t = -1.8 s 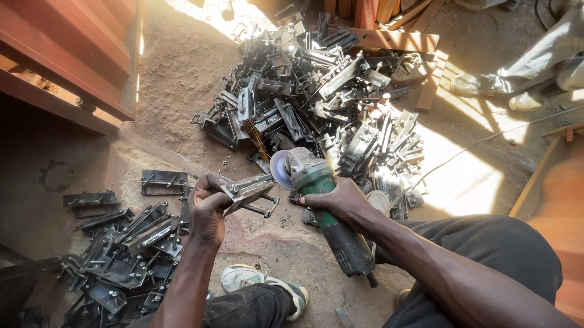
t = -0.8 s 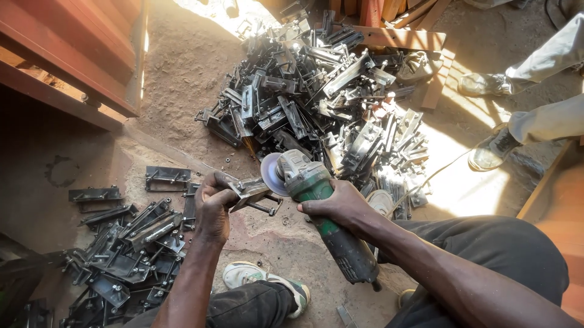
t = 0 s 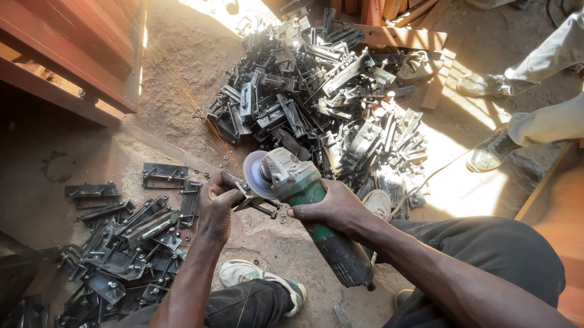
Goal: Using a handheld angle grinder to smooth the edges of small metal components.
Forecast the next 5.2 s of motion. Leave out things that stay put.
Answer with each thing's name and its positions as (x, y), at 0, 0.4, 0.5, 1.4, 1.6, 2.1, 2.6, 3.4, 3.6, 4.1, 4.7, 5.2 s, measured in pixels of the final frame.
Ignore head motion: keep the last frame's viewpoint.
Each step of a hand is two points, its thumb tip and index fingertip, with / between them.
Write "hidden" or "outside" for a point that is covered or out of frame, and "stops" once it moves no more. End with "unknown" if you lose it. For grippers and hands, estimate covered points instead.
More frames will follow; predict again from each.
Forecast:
green angle grinder: (315, 212) (314, 212) (319, 211) (330, 204) (329, 206) (326, 208) (326, 213) (325, 214) (325, 217) (317, 217) stops
steel bracket with bolts: (253, 198) (252, 198) (253, 194) (253, 185) (253, 187) (249, 184) (242, 194) (244, 191) stops
left hand: (239, 195)/(235, 188) (241, 196)/(237, 187) (237, 195)/(233, 185) (227, 190)/(220, 182) (229, 191)/(223, 183) (234, 188)/(228, 181) (236, 211)/(237, 189) (232, 186)/(205, 184) (229, 182)/(205, 183) (237, 182)/(215, 184) (231, 186)/(212, 186) (234, 185)/(214, 183)
right hand: (285, 213)/(302, 203) (284, 213)/(299, 203) (289, 208)/(305, 201) (303, 194)/(320, 193) (301, 198)/(319, 194) (298, 202)/(316, 196) (302, 203)/(319, 199) (297, 207)/(314, 202) (297, 209)/(314, 205) (290, 209)/(308, 203) (290, 214)/(308, 211) (292, 212)/(308, 209)

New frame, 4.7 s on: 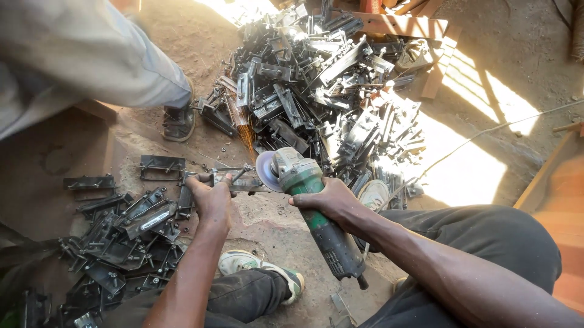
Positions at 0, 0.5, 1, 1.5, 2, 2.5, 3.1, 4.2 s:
green angle grinder: (313, 210) (311, 209) (311, 206) (309, 206) (315, 205) (314, 205) (317, 205) (318, 200)
steel bracket with bolts: (234, 182) (235, 179) (234, 175) (232, 175) (235, 174) stops
left hand: (226, 177)/(206, 176) (228, 176)/(209, 174) (227, 171)/(205, 170) (224, 169)/(202, 169) (222, 168)/(200, 170) (222, 168)/(202, 169) (218, 168)/(196, 169) (217, 166)/(195, 167)
right hand: (284, 203)/(302, 200) (285, 201)/(302, 198) (285, 199)/(303, 194) (283, 199)/(301, 194) (288, 195)/(306, 193) (284, 195)/(304, 192) (285, 196)/(304, 194) (291, 191)/(309, 188)

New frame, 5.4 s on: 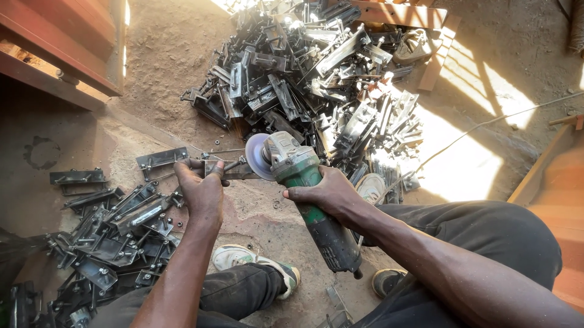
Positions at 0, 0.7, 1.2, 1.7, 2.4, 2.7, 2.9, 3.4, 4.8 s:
green angle grinder: (308, 200) (319, 194) (317, 198) (316, 193) (316, 201) (315, 201) (317, 200) (318, 199) (321, 190)
left hand: (219, 162)/(197, 162) (207, 159)/(189, 169) (206, 159)/(191, 170) (208, 159)/(196, 169) (202, 157)/(189, 169) (201, 158)/(189, 170) (199, 158)/(187, 169) (204, 156)/(191, 167) (227, 175)/(203, 167)
right hand: (277, 193)/(297, 187) (295, 188)/(317, 180) (291, 195)/(310, 184) (290, 188)/(312, 181) (289, 195)/(312, 187) (289, 195)/(311, 186) (288, 192)/(311, 184) (291, 196)/(312, 186) (295, 184)/(315, 180)

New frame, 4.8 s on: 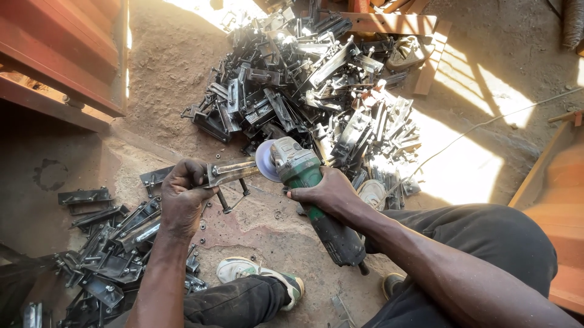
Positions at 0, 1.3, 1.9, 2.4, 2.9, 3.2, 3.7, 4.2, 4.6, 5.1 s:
green angle grinder: (313, 200) (317, 198) (323, 206) (324, 208) (319, 197) (316, 188) (324, 191) (321, 195) (324, 196) (321, 199)
steel bracket with bolts: (230, 174) (93, 216) (111, 194) stops
steel bracket with bolts: (279, 110) (279, 110) (279, 110) (238, 114) (244, 167) (231, 238) (222, 189) (231, 162) (246, 176) (242, 169)
left hand: (222, 189)/(198, 183) (165, 211)/(134, 181) (252, 135)/(252, 130) (249, 131)/(246, 125) (255, 176)/(250, 173) (238, 239)/(233, 234) (247, 203)/(223, 194) (238, 179)/(228, 174) (240, 183)/(231, 180) (241, 184)/(235, 175)
right hand: (287, 195)/(308, 189) (293, 191)/(305, 187) (301, 195)/(317, 190) (301, 197)/(315, 196) (288, 186)/(310, 187) (286, 175)/(307, 176) (293, 181)/(311, 181) (289, 186)/(310, 183) (291, 187)/(311, 184) (287, 191)/(307, 187)

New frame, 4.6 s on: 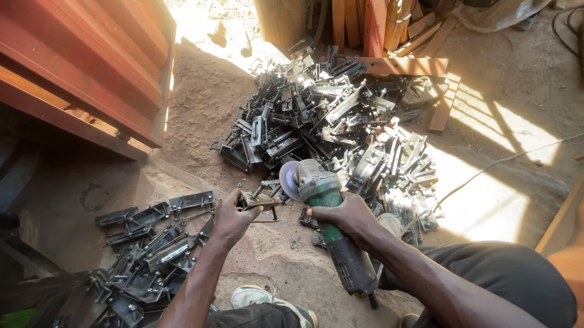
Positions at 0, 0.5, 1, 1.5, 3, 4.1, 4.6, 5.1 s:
left hand: (256, 210)/(248, 207) (257, 211)/(252, 202) (262, 212)/(257, 201) stops

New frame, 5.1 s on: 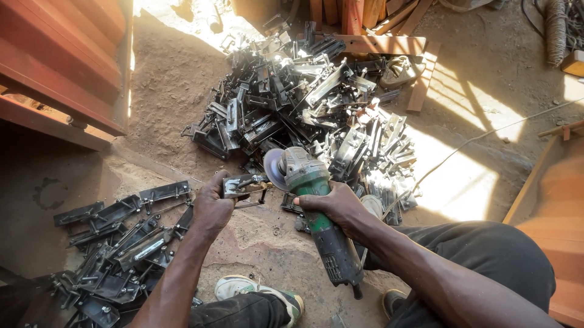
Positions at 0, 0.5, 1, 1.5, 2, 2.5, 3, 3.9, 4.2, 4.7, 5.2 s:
steel bracket with bolts: (245, 186) (245, 185) (245, 185) (244, 183) (240, 180) (240, 181) (243, 181) (241, 179) (240, 182) (241, 183) (237, 174)
left hand: (236, 206)/(238, 193) (239, 206)/(239, 193) (236, 204)/(237, 193) (234, 204)/(235, 191) (234, 201)/(230, 185) (233, 199)/(231, 186) (236, 200)/(234, 186) (236, 198)/(232, 184) (236, 201)/(237, 186) (239, 203)/(237, 184) (240, 189)/(228, 178)
right hand: (289, 203)/(308, 200) (294, 200)/(311, 199) (296, 200)/(313, 199) (297, 198)/(312, 198) (297, 200)/(314, 199) (294, 195)/(312, 194) (293, 199)/(311, 197) (293, 194)/(312, 193) (287, 201)/(306, 198) (286, 202)/(303, 201) (298, 195)/(319, 190)

